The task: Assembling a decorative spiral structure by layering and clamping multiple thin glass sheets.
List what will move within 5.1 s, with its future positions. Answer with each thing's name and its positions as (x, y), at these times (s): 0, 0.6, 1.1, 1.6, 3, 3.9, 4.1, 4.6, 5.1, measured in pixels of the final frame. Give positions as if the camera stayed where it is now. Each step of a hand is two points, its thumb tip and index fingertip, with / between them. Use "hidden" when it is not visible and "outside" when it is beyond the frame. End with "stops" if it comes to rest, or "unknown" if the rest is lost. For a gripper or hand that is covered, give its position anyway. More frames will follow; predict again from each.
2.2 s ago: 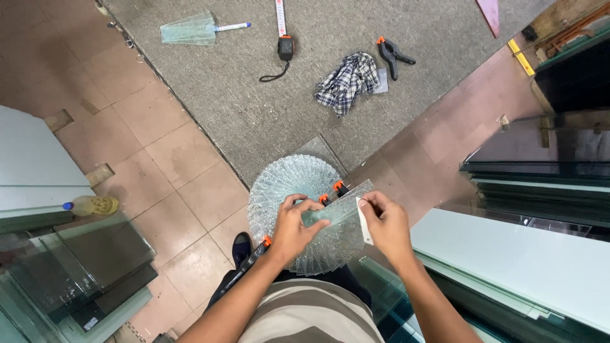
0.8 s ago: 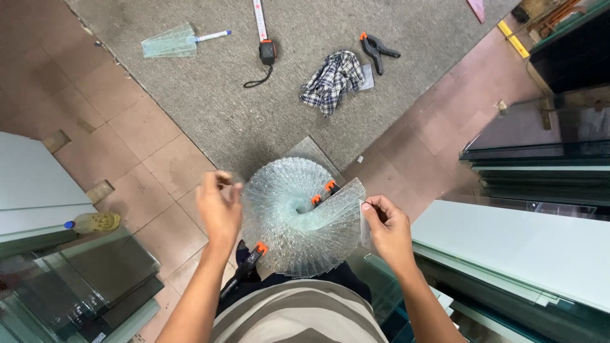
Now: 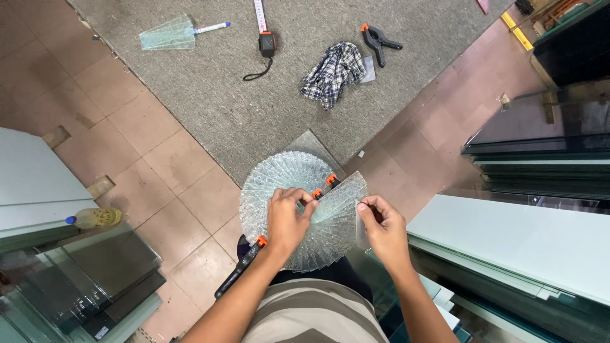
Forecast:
thin flat scraper blade: (361, 225) (369, 229) (359, 225) (350, 219) hidden hidden hidden hidden hidden
left hand: (317, 206)/(312, 209) (243, 177)/(243, 190) (327, 208)/(315, 207) (318, 206)/(317, 208) (316, 214)/(313, 207) (323, 223)/(315, 203) stops
right hand: (362, 207)/(358, 212) (365, 209)/(361, 215) (357, 208)/(353, 211) (347, 202)/(344, 203) (333, 203)/(330, 201) (327, 208)/(325, 209) stops

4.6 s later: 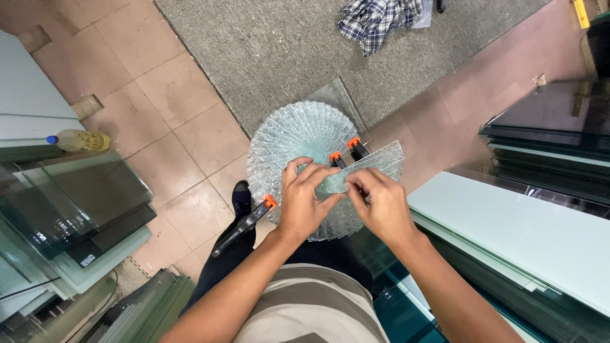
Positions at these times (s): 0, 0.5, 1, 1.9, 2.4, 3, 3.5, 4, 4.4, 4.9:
left hand: (342, 194)/(338, 171) (344, 194)/(339, 170) (342, 194)/(338, 172) (342, 195)/(338, 174) (347, 192)/(339, 172) (335, 153)/(332, 169) (341, 182)/(333, 173) (346, 176)/(346, 169) (338, 191)/(345, 168) (343, 192)/(344, 168)
right hand: (352, 182)/(348, 182) (352, 184)/(348, 182) (347, 179)/(347, 183) (347, 183)/(347, 186) (370, 182)/(367, 179) (389, 185)/(387, 189) (387, 185)/(384, 191) (373, 183)/(372, 188) (357, 178)/(357, 177) (347, 184)/(346, 186)

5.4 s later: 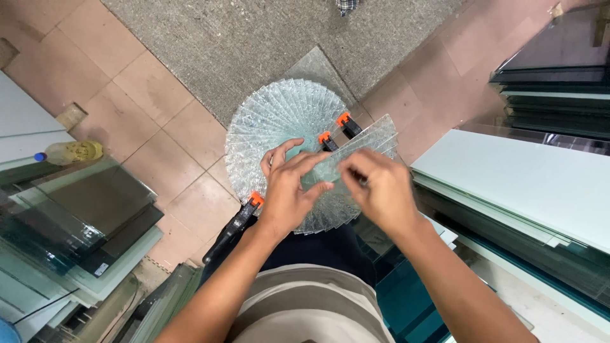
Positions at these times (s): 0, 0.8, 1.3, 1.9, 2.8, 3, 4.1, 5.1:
left hand: (333, 181)/(330, 154) (335, 181)/(330, 154) (339, 182)/(331, 155) (321, 169)/(317, 162) (331, 167)/(325, 159) (330, 160)/(326, 162) (345, 163)/(334, 143) (329, 166)/(319, 151)
right hand: (345, 167)/(340, 173) (340, 170)/(340, 175) (349, 158)/(346, 157) (376, 148)/(373, 143) (377, 151)/(375, 149) (377, 153)/(374, 150) (374, 158)/(372, 154) (375, 159)/(372, 157)

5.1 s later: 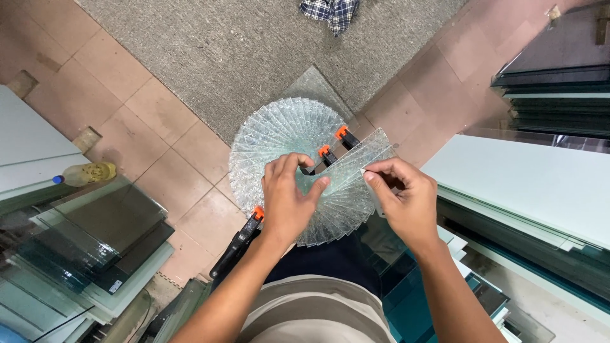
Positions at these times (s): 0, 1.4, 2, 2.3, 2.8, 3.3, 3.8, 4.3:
left hand: (326, 181)/(315, 167) (325, 215)/(336, 182) (305, 215)/(324, 184) (325, 207)/(314, 173) (328, 195)/(322, 172) stops
right hand: (367, 172)/(365, 171) (373, 175)/(370, 172) (356, 178)/(353, 174) (337, 183)/(332, 180) (332, 182)/(327, 182) (330, 184)/(329, 188) (378, 149)/(376, 148) (371, 156)/(365, 154)

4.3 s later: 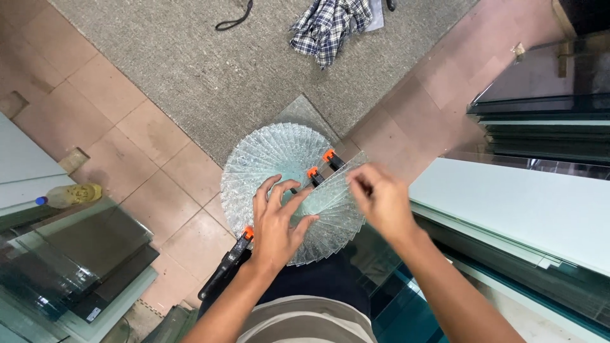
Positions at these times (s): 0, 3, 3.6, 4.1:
fanned stack of glass strips: hidden outside outside (102, 13)
left hand: (316, 215)/(311, 192) outside (117, 2)/outside outside
right hand: (356, 176)/(350, 174) (188, 29)/(179, 51) (185, 115)/(169, 131) (87, 131)/(64, 146)

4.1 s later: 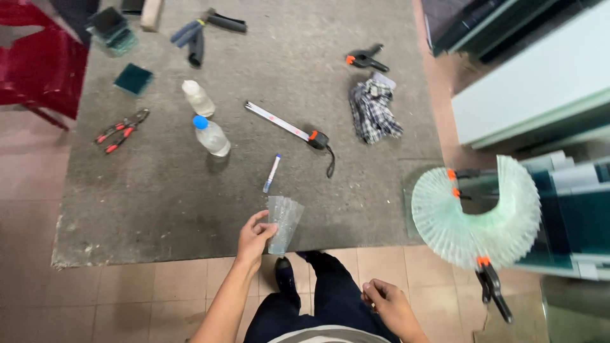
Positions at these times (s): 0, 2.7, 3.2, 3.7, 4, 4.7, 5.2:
fanned stack of glass strips: (283, 222) hidden hidden hidden (475, 252) (531, 179) (495, 144)
thin flat scraper blade: hidden (377, 240) (347, 313) (310, 189) stops
right hand: (365, 284)/(369, 303) (371, 246)/(372, 242) (348, 314)/(343, 313) (410, 318)/(396, 304) (513, 237)/(486, 228) (537, 147)/(513, 149) (504, 125)/(489, 126)

